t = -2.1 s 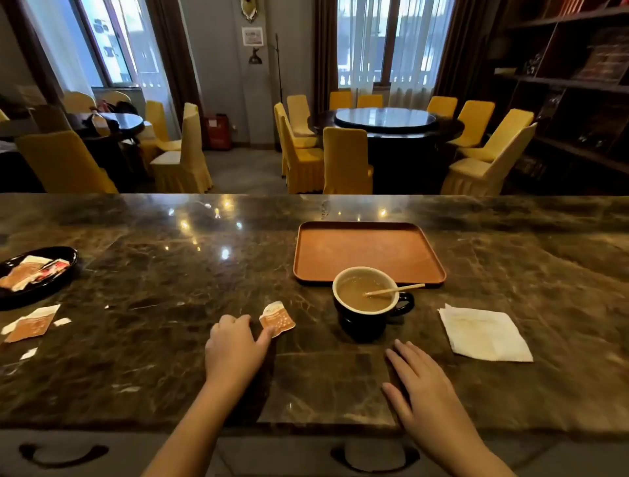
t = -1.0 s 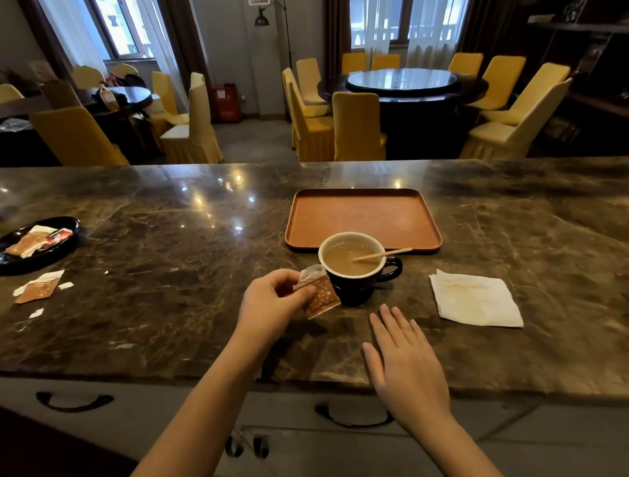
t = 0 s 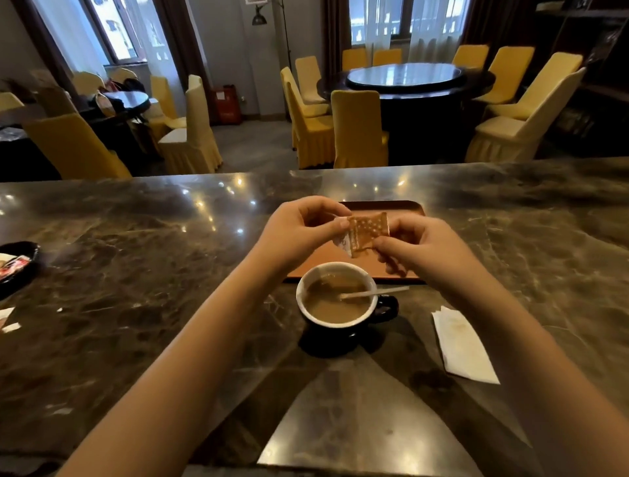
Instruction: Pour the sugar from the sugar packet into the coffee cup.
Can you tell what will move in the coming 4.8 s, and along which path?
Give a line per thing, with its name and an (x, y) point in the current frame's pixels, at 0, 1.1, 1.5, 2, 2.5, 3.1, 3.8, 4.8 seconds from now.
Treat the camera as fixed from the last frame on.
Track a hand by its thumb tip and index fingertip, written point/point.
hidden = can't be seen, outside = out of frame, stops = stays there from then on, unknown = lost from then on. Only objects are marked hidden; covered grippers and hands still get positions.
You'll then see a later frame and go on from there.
orange and white sugar packet: (363, 233) (341, 251) (343, 256) (345, 250) (344, 251) (343, 252) (340, 253) (341, 258)
left hand: (348, 221)/(352, 213) (336, 256)/(341, 253) (341, 259)/(336, 262) (341, 263)/(340, 261) (338, 260)/(336, 262) (341, 263)/(334, 266) (342, 265)/(333, 263) (335, 255)/(341, 251)
right hand: (372, 239)/(368, 239) (355, 249)/(347, 241) (349, 259)/(342, 253) (348, 255)/(348, 258) (345, 258)/(344, 262) (347, 260)/(341, 258) (348, 255)/(342, 252) (345, 255)/(339, 251)

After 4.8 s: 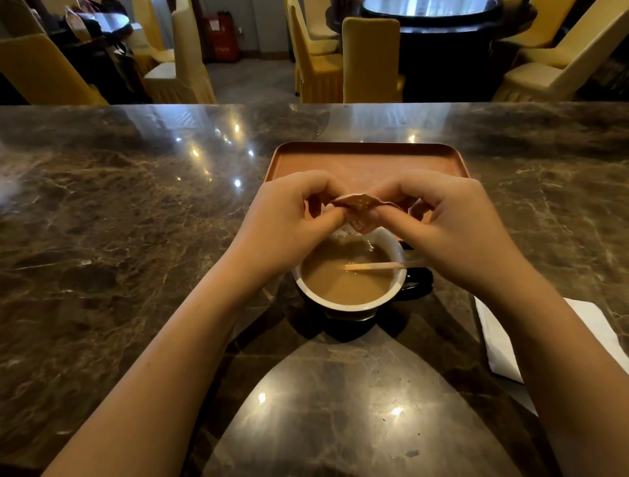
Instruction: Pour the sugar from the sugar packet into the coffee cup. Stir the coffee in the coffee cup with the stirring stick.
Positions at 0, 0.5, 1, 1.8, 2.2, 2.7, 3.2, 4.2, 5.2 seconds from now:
orange and white sugar packet: (361, 209) (371, 184) (359, 172) (206, 304) (198, 298) (184, 295) stops
wooden stirring stick: (383, 266) (383, 266) (383, 266) (385, 257) (382, 261) (395, 282) (377, 278) (413, 265) (398, 253)
left hand: (348, 206)/(358, 201) (348, 173)/(353, 164) (323, 154)/(336, 147) (209, 273)/(216, 265) (201, 266)/(208, 250) (293, 338)/(287, 275) (290, 334)/(272, 268) stops
right hand: (365, 206)/(356, 199) (385, 176)/(385, 176) (393, 183)/(385, 188) (438, 224)/(409, 249) (408, 247)/(389, 246) (409, 267)/(383, 276) (393, 263)/(368, 276) (437, 225)/(414, 246) (427, 219)/(406, 238)

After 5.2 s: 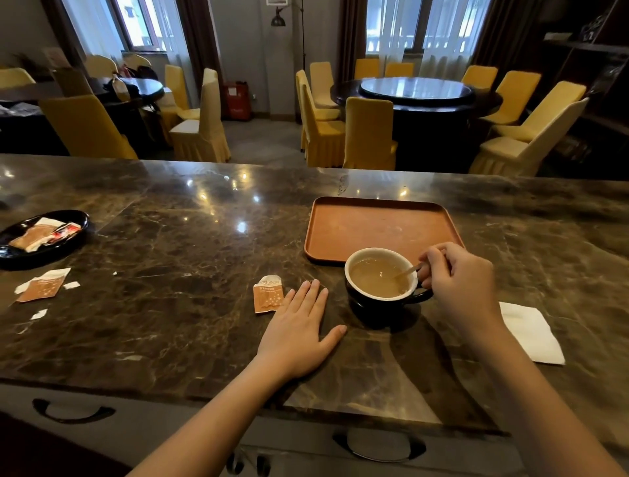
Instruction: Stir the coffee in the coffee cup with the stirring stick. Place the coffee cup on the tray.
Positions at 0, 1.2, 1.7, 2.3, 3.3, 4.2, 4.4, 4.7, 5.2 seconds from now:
wooden stirring stick: (413, 269) (400, 255) (404, 253) (424, 256) (466, 269) (524, 364) (518, 377) (512, 373) (515, 379)
left hand: (344, 322)/(327, 280) (343, 321)/(327, 280) (344, 321)/(327, 280) (345, 321)/(328, 279) (344, 321)/(328, 279) (346, 322)/(329, 280) (344, 322)/(329, 280) (344, 323)/(328, 281) (348, 305)/(327, 285)
right hand: (431, 246)/(419, 257) (421, 247)/(407, 246) (423, 247)/(411, 243) (448, 251)/(430, 250) (508, 253)/(486, 255) (540, 385)/(539, 373) (529, 407)/(531, 385) (528, 415)/(521, 383) (519, 391)/(521, 383)

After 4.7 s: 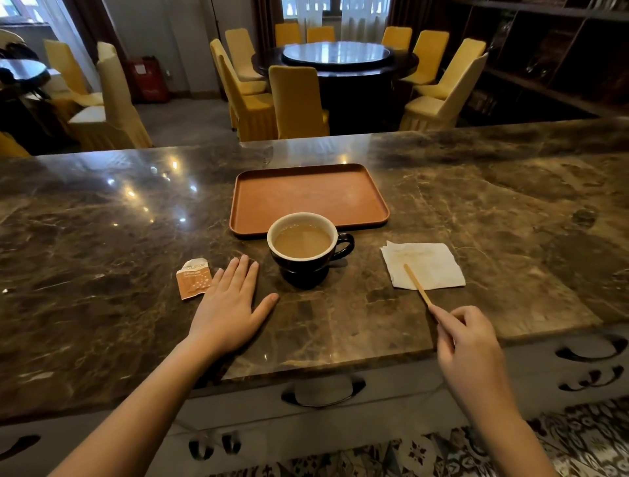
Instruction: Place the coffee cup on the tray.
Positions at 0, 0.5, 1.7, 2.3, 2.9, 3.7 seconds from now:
black coffee cup with white interior: (303, 249) (303, 249) (303, 249) (312, 208) (309, 183) (306, 183)
left hand: (276, 291)/(256, 254) (276, 273)/(256, 258) (284, 270)/(272, 240) (288, 271)/(273, 241) stops
right hand: (439, 332)/(432, 308) (429, 315)/(431, 308) (337, 232)/(340, 249) (345, 198)/(348, 214) (337, 174)/(333, 186) (330, 172)/(327, 185)

